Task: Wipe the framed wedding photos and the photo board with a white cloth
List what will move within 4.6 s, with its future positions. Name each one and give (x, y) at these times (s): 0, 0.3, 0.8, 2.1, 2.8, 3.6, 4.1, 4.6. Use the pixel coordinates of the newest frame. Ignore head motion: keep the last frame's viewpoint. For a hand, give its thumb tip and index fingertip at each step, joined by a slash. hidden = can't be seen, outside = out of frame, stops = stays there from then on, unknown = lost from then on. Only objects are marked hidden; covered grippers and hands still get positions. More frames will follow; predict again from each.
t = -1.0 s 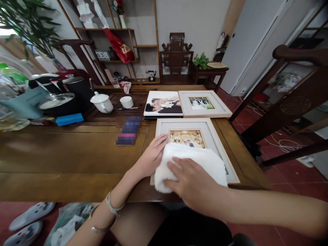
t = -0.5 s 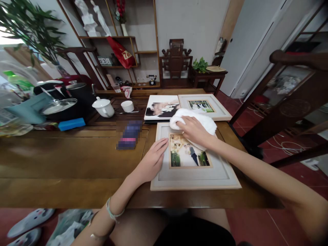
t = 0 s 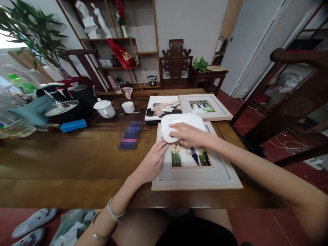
fluffy white cloth: (183, 126) (202, 128) (208, 139) (210, 169) (203, 131) (203, 146) (198, 135) (199, 188)
right hand: (182, 139)/(172, 139) (201, 138)/(191, 139) (208, 152)/(198, 154) (210, 183)/(196, 185) (201, 142)/(191, 141) (203, 159)/(192, 158) (194, 146)/(186, 145) (200, 217)/(187, 216)

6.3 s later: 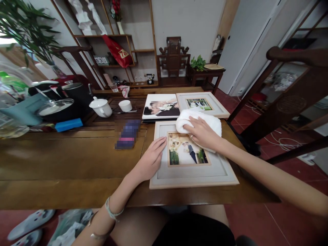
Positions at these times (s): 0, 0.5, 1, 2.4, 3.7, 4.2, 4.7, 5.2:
fluffy white cloth: (199, 125) (199, 174) (192, 148) (175, 129) (204, 146) (197, 124) (199, 177) (202, 133)
right hand: (194, 135)/(183, 130) (195, 189)/(183, 191) (183, 163)/(173, 160) (170, 136)/(163, 136) (199, 158)/(188, 156) (193, 133)/(186, 131) (207, 195)/(190, 195) (198, 142)/(189, 141)

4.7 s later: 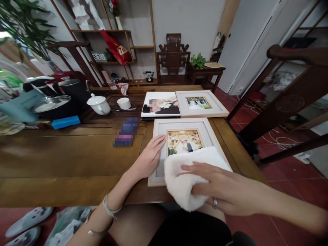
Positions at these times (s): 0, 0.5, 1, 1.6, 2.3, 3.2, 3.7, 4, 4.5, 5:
fluffy white cloth: (197, 175) (201, 131) (204, 147) (202, 124) (202, 160) (194, 158) (188, 156) (186, 179) (195, 124) (175, 122)
right hand: (205, 192)/(188, 193) (197, 140)/(188, 139) (205, 161)/(191, 163) (199, 133)/(190, 132) (194, 177)/(186, 176) (186, 170)/(177, 168) (173, 175)/(167, 170) (160, 201)/(164, 194) (184, 131)/(176, 127) (171, 132)/(163, 132)

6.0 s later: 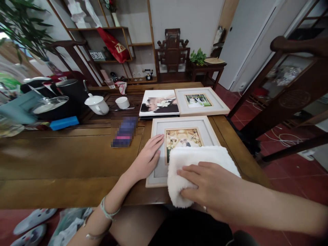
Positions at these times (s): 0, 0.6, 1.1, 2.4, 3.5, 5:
fluffy white cloth: (202, 172) (206, 117) (210, 174) (202, 172) (199, 177) (201, 130)
right hand: (197, 194)/(185, 193) (199, 127)/(189, 122) (208, 192)/(193, 194) (209, 191)/(195, 196) (212, 197)/(189, 203) (195, 142)/(181, 138)

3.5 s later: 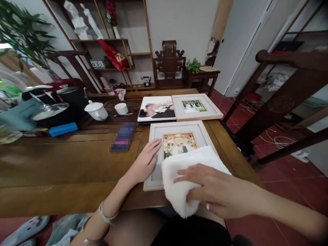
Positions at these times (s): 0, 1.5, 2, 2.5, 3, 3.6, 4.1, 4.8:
fluffy white cloth: (194, 178) (196, 134) (181, 166) (213, 167) (193, 117) (171, 124) (198, 122) (198, 154)
right hand: (206, 197)/(185, 202) (191, 145)/(178, 142) (160, 184)/(158, 178) (198, 184)/(194, 186) (194, 128)/(183, 125) (164, 135)/(160, 135) (195, 132)/(188, 134) (196, 170)/(182, 167)

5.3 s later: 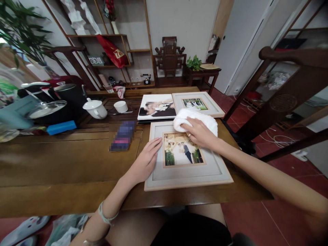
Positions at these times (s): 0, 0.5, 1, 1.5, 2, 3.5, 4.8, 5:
fluffy white cloth: (196, 123) (198, 185) (202, 129) (202, 169) (194, 134) (184, 149) (183, 162) (184, 155)
right hand: (191, 133)/(181, 128) (198, 206)/(186, 206) (197, 137)/(187, 133) (201, 183)/(188, 184) (194, 145)/(184, 145) (173, 164)/(165, 160) (167, 180)/(167, 178) (168, 168)/(167, 168)

